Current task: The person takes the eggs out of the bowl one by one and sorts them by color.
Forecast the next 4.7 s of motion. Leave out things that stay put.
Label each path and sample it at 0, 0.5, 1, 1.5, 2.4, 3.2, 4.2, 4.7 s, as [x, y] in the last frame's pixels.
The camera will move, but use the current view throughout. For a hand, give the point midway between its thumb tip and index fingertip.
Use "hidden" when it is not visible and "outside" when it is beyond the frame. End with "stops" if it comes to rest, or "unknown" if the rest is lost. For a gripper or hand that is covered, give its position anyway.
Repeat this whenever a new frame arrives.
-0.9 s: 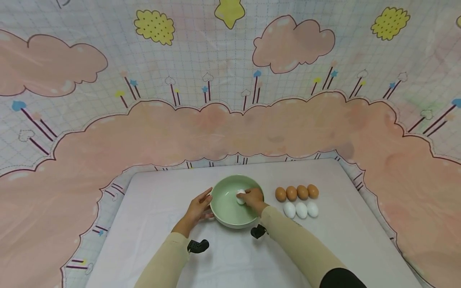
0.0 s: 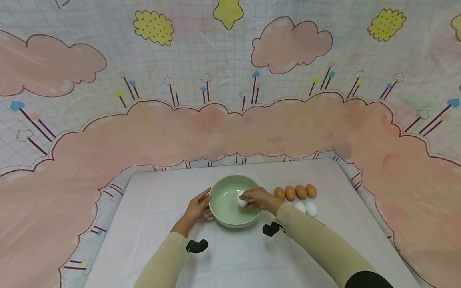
white egg: [243, 200] [248, 200] [257, 199] [265, 199] [283, 201] [305, 198] [321, 201] [322, 204]
right hand: [236, 197] [242, 197] [251, 197] [260, 196] [278, 198] [298, 196] [315, 199] [317, 202]

